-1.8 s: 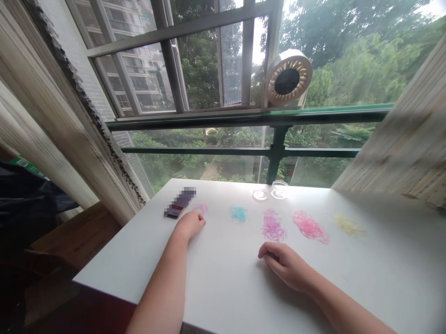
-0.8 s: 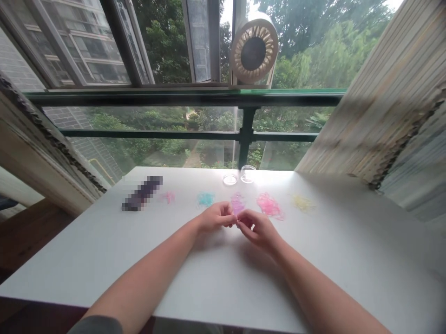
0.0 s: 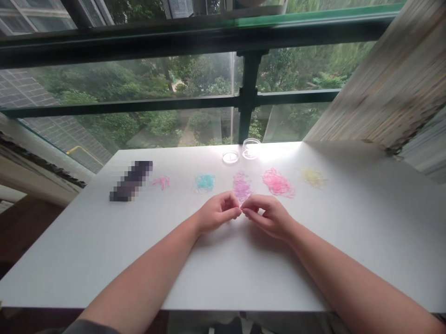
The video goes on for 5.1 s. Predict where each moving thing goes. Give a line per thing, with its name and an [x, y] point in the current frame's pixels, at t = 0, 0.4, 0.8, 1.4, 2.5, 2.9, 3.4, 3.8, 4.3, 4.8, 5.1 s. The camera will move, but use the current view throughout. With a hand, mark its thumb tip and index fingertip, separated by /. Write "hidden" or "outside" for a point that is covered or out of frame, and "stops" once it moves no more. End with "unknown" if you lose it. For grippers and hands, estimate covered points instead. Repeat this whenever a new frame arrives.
small yellow rubber band: [241, 210] [242, 208] [242, 208] [241, 206] [321, 174] [316, 173] [320, 173] [320, 174] [320, 173] [317, 172] hidden
left hand: [244, 214]/[237, 210] [242, 214]/[241, 208] [240, 210]/[241, 210] [239, 207]/[239, 208] [234, 201]/[230, 207] stops
right hand: [246, 211]/[244, 216] [246, 208]/[246, 214] [246, 208]/[245, 213] [247, 207]/[244, 210] [327, 173]/[320, 175] [322, 174]/[314, 174] [325, 174]/[317, 173] [325, 174]/[319, 175] [327, 173]/[322, 171] [333, 175]/[317, 171] [327, 178]/[316, 161]

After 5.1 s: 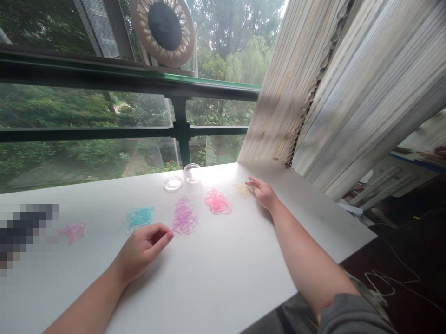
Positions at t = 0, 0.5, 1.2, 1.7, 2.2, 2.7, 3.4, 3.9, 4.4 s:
left hand: [172, 236]/[169, 242] [172, 236]/[169, 243] [171, 235]/[168, 242] [171, 236]/[168, 242] [171, 235]/[168, 242] [171, 235]/[168, 241] [55, 220]/[75, 215] [84, 243]/[76, 233] [53, 244]/[58, 233]
right hand: [256, 191]/[247, 179] [253, 195]/[246, 176] [258, 195]/[255, 176] [259, 196]/[252, 186] [256, 191]/[253, 179] [258, 193]/[254, 182] [229, 206]/[243, 214] [177, 266]/[197, 262] [185, 257]/[204, 255]

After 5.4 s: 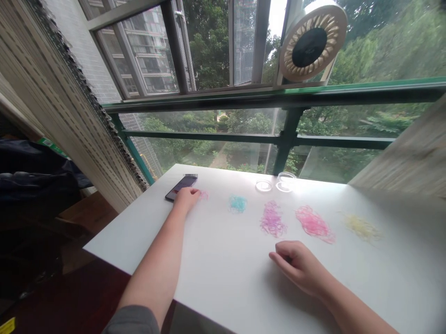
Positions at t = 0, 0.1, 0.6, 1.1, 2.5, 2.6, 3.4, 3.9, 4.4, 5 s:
small purple rubber band: hidden hidden [217, 198] [272, 240] [269, 235] [269, 234] [269, 234] [272, 236] [271, 236] [290, 226]
left hand: [201, 193]/[200, 194] [203, 192]/[203, 193] [218, 194]/[218, 196] [270, 245]/[272, 246] [266, 237]/[268, 237] [265, 237]/[268, 238] [263, 236]/[264, 238] [266, 240]/[266, 236] [262, 235]/[264, 238] [255, 227]/[255, 231]

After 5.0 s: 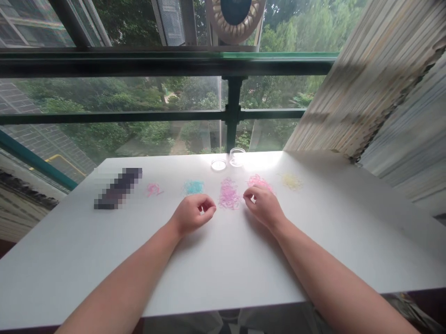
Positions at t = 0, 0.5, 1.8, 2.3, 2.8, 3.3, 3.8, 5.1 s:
small purple rubber band: [243, 198] [241, 198] [238, 208] [239, 208] hidden hidden hidden hidden
left hand: [212, 209]/[213, 212] [212, 208]/[212, 212] [203, 201]/[203, 202] [203, 201]/[203, 203] [205, 202]/[205, 204] [225, 219]/[227, 216] [224, 218]/[225, 218] [161, 197]/[160, 194]
right hand: [249, 198]/[245, 200] [246, 198]/[242, 201] [244, 210]/[239, 211] [246, 211]/[242, 212] [245, 209]/[242, 211] [235, 218]/[238, 221] [236, 218]/[238, 221] [244, 199]/[241, 198]

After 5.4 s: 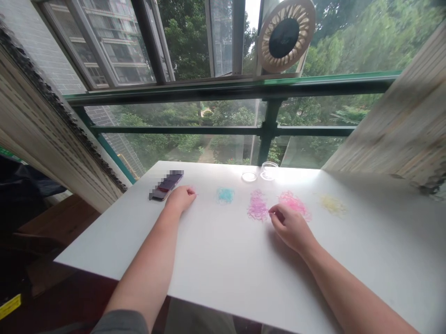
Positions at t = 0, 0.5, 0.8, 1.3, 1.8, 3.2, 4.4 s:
small pink rubber band: hidden [197, 191] [241, 212] [250, 223] [253, 225] stops
left hand: [196, 196]/[194, 198] [197, 190]/[196, 193] [234, 207]/[235, 209] [249, 223]/[247, 223] [249, 226]/[248, 225] [251, 226]/[251, 228] [249, 229]/[249, 229]
right hand: [272, 215]/[271, 217] [272, 216]/[270, 218] [265, 222]/[262, 218] [260, 230]/[258, 228] [259, 228]/[258, 227] [257, 229]/[258, 230] [260, 230]/[262, 230]

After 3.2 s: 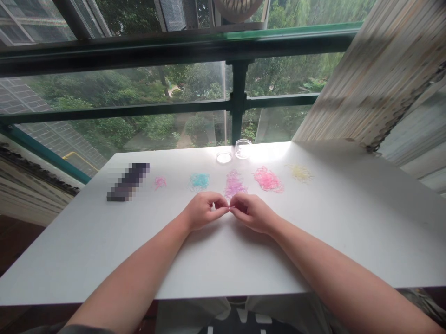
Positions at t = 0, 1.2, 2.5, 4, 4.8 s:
small pink rubber band: [229, 209] [230, 209] [230, 211] [232, 198] [228, 207]
left hand: [227, 209]/[227, 211] [225, 212]/[225, 213] [224, 216]/[226, 215] [212, 207]/[211, 208] [219, 210]/[219, 211]
right hand: [234, 211]/[234, 212] [236, 212]/[238, 211] [233, 211]/[236, 213] [248, 198]/[253, 198] [237, 210]/[238, 210]

